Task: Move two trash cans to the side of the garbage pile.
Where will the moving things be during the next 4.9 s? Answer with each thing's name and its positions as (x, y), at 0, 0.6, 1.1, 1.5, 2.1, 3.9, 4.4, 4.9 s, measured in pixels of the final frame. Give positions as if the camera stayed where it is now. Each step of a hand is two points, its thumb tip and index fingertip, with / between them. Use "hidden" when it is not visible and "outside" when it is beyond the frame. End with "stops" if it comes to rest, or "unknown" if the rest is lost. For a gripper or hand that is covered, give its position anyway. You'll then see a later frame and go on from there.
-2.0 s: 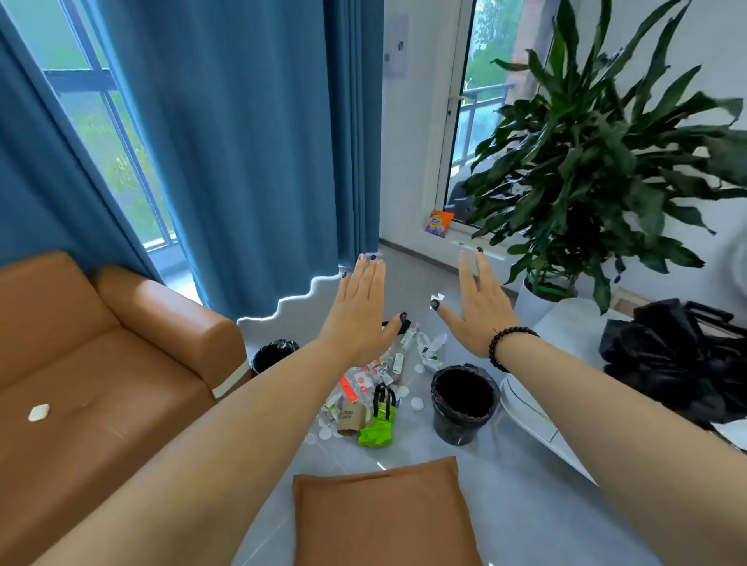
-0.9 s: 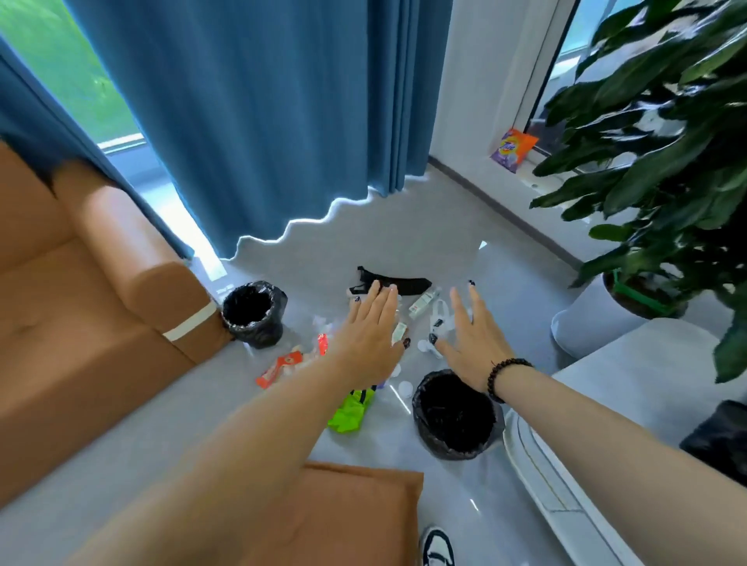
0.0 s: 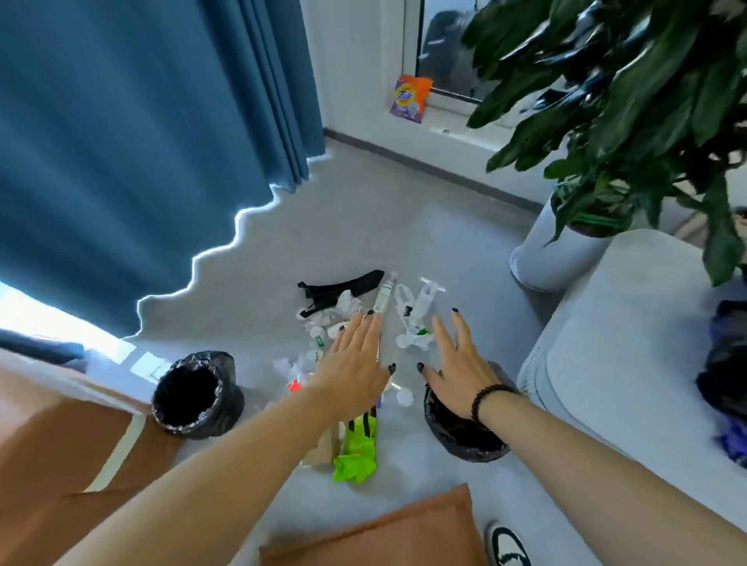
gold-patterned trash can with black liner: (467, 422) (467, 422) (474, 402) (477, 406) (388, 334) (261, 321) (269, 333) (286, 373)
trash can covered by black liner: (196, 394) (196, 394) (196, 394) (196, 394) (196, 394) (195, 389) (211, 376) (221, 424)
left hand: (387, 361)/(375, 312) (407, 377)/(390, 346) (442, 416)/(427, 407) (436, 423)/(436, 420) (374, 377)/(380, 372) (210, 403)/(211, 401) (203, 397)/(208, 394) (226, 462)/(225, 449)
right hand: (422, 360)/(436, 310) (447, 388)/(468, 362) (460, 403)/(474, 387) (452, 414)/(463, 402) (407, 354)/(410, 324) (286, 322)/(288, 320) (298, 330)/(297, 336) (332, 379)/(326, 378)

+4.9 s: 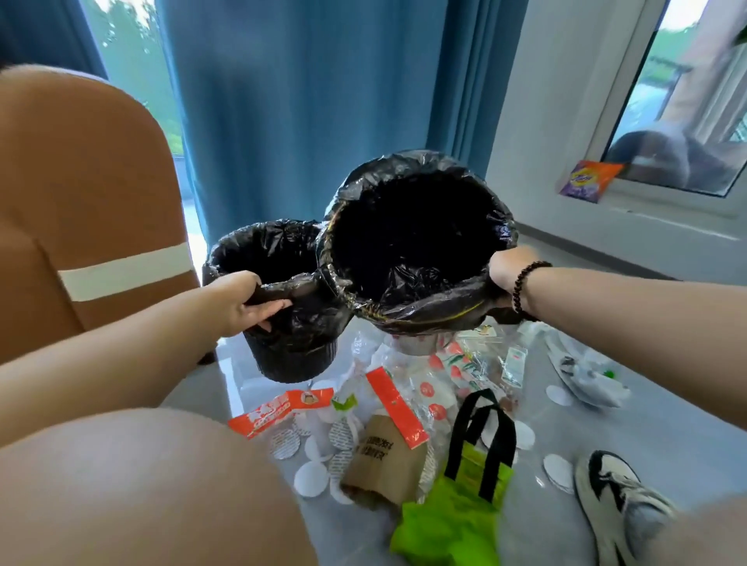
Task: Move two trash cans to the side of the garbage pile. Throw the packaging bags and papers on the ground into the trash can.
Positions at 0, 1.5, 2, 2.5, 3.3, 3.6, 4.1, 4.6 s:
gold-patterned trash can with black liner: (417, 247) hidden (349, 289) (339, 268) (346, 267) stops
trash can covered by black liner: (278, 298) (242, 335) (237, 331) (238, 330) (233, 335) (251, 308) (253, 298) (262, 322)
orange snack wrapper: (278, 411) (278, 411) (278, 411) (278, 411) (278, 411) (263, 424) (265, 456) (309, 509)
left hand: (266, 296)/(273, 294) (181, 308)/(186, 316) (181, 308)/(184, 314) (182, 310)/(187, 314) (167, 314)/(174, 317) (193, 307)/(202, 304) (210, 304)/(219, 301) (219, 328)/(227, 334)

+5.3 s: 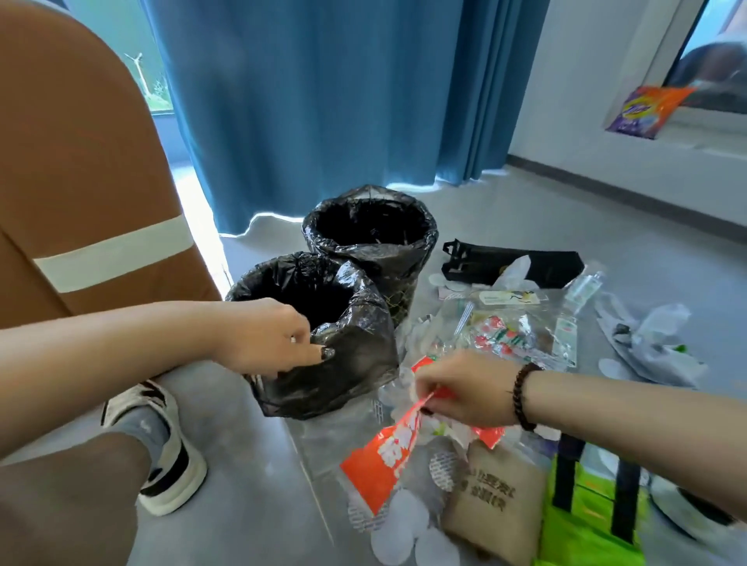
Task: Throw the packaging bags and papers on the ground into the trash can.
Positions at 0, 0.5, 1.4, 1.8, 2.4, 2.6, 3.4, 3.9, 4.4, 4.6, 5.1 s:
orange snack wrapper: (389, 449) (504, 306) (526, 282) (483, 280) (442, 270) (390, 259) (305, 279) (332, 300) (325, 296) (322, 289) (322, 289)
white paper receipt with green patch: (425, 407) (425, 407) (425, 407) (425, 407) (425, 407) (425, 407) (425, 407) (425, 407) (425, 407) (402, 420) (391, 445)
left hand: (325, 351)/(294, 363) (458, 266)/(456, 303) (483, 303)/(456, 277) (413, 287)/(420, 282) (426, 272)/(428, 275) (369, 256)/(364, 246) (285, 263)/(282, 250) (321, 281)/(322, 271) (321, 291)/(321, 268) (336, 293)/(343, 272) (356, 348)/(374, 324)
right hand: (419, 398)/(421, 400) (508, 273)/(517, 279) (517, 270)/(527, 268) (490, 295)/(497, 269) (492, 327)/(449, 282) (478, 355)/(445, 290) (470, 380)/(465, 356) (435, 396)/(428, 381) (423, 421)/(408, 406) (410, 453)/(403, 420) (425, 464)/(420, 438)

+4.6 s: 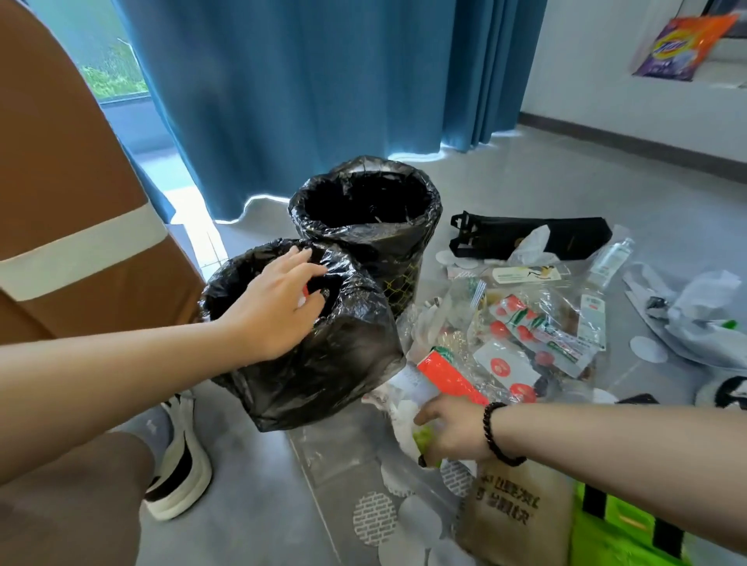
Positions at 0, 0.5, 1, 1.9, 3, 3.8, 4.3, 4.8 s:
white paper receipt with green patch: (409, 422) (397, 450) (419, 368) (353, 256) (447, 323) (401, 317) (414, 306) (413, 316)
left hand: (321, 286)/(330, 260) (348, 349)/(368, 319) (371, 382)/(389, 312) (256, 217)/(271, 218) (392, 354)/(405, 340) (363, 314)/(370, 338) (376, 296)/(365, 300) (391, 325)/(378, 285)
right hand: (418, 460)/(410, 420) (436, 470)/(430, 438) (466, 359)/(447, 358) (463, 282)/(439, 271) (473, 301)/(483, 274) (412, 346)/(411, 319) (405, 315)/(407, 294) (424, 324)/(428, 308)

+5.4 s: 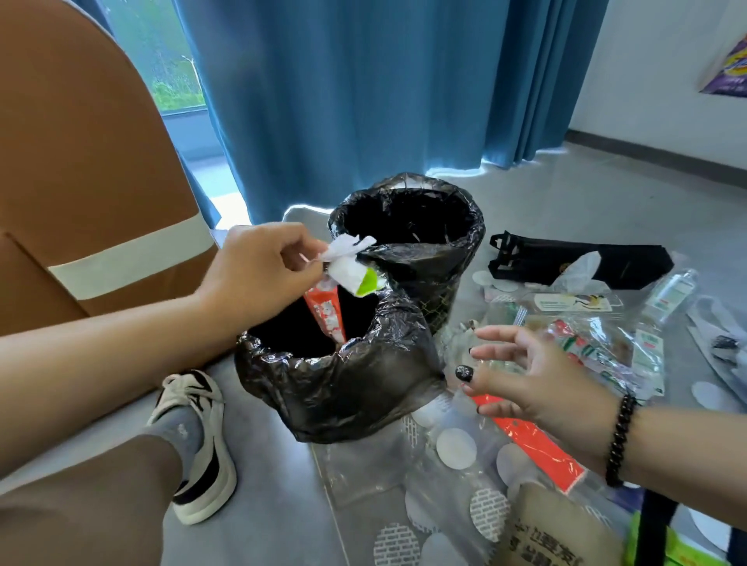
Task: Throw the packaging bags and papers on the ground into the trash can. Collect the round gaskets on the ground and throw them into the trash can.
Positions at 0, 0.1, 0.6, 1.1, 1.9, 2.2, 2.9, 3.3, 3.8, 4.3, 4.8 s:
white paper receipt with green patch: (348, 265) (332, 286) hidden hidden hidden hidden hidden hidden hidden hidden hidden
bunch of white and printed round gaskets: (397, 546) (397, 546) (397, 546) (397, 546) outside outside outside (419, 565) (438, 529) (440, 521) (455, 511)
bunch of white round gaskets: outside outside outside outside outside outside (452, 561) (458, 508) (477, 483) (489, 476) (511, 506)
small clear plastic bag: hidden hidden hidden (442, 478) (442, 478) (442, 478) (442, 478) (442, 478) (442, 478) (442, 478) (460, 467)
left hand: (322, 261)/(324, 255) (307, 273)/(312, 273) (348, 309)/(367, 301) (393, 503)/(390, 500) outside/(396, 537) outside/(388, 559) outside/(426, 542) outside/(413, 538) (436, 530)/(430, 481) (434, 516)/(430, 505) (451, 512)/(446, 495)
right hand: (460, 376)/(468, 334) (464, 383)/(469, 345) (504, 492)/(498, 484) (470, 560)/(466, 555) outside/(468, 563) outside (459, 565)/(454, 522) (466, 513)/(480, 503) (492, 475)/(492, 469) (493, 481)/(501, 489) (519, 512)/(511, 508)

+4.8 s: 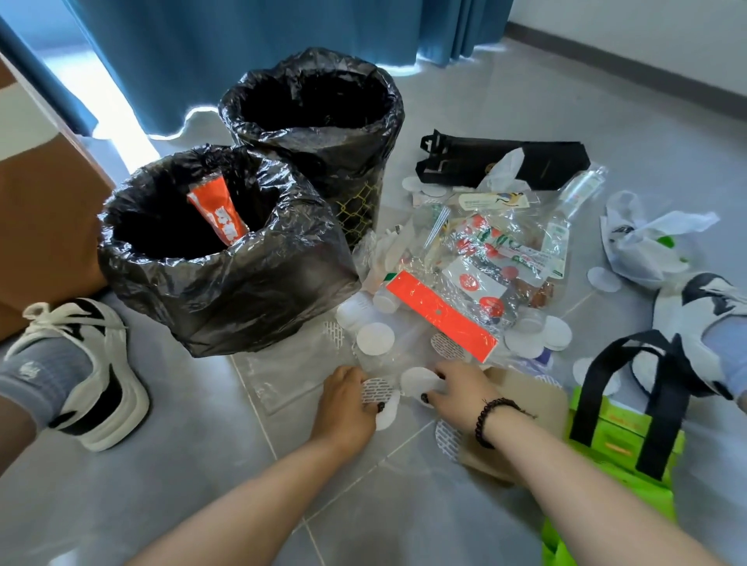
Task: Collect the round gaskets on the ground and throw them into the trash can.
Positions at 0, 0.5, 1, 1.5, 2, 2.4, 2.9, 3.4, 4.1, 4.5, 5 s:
bunch of white and printed round gaskets: (379, 399) (354, 370) (338, 324) (262, 191) (187, 244) (198, 248) (212, 254) hidden hidden hidden hidden
bunch of white round gaskets: (421, 384) (431, 394) (403, 330) (409, 252) (367, 237) (215, 189) hidden hidden hidden hidden hidden
printed round gaskets: hidden hidden hidden (404, 375) (404, 375) (404, 375) (404, 375) (412, 371) (459, 368) (449, 373) (441, 364)
clear packaging bag with red header: (458, 301) (458, 301) (458, 301) (458, 301) (458, 301) (458, 301) (467, 281) (484, 294) stops
small clear plastic bag: (382, 361) (399, 352) (371, 330) (329, 297) (354, 401) (354, 401) (354, 401) (368, 403) (381, 405) (386, 413) (370, 402)
left hand: (374, 400)/(369, 387) (358, 369)/(346, 368) (339, 330)/(344, 317) (252, 189)/(254, 175) (179, 200)/(172, 191) (138, 226)/(156, 217) (359, 395)/(349, 372) (335, 414)/(330, 406) (367, 399)/(358, 388) (379, 385)/(377, 377) (357, 370)/(357, 363)
right hand: (432, 390)/(426, 388) (436, 405)/(442, 395) (403, 346)/(397, 329) (425, 270)/(421, 253) (377, 249)/(387, 229) (230, 178)/(231, 156) (404, 297)/(406, 282) (403, 388)/(418, 368) (461, 371)/(464, 348) (460, 377)/(450, 362) (456, 376)/(445, 354)

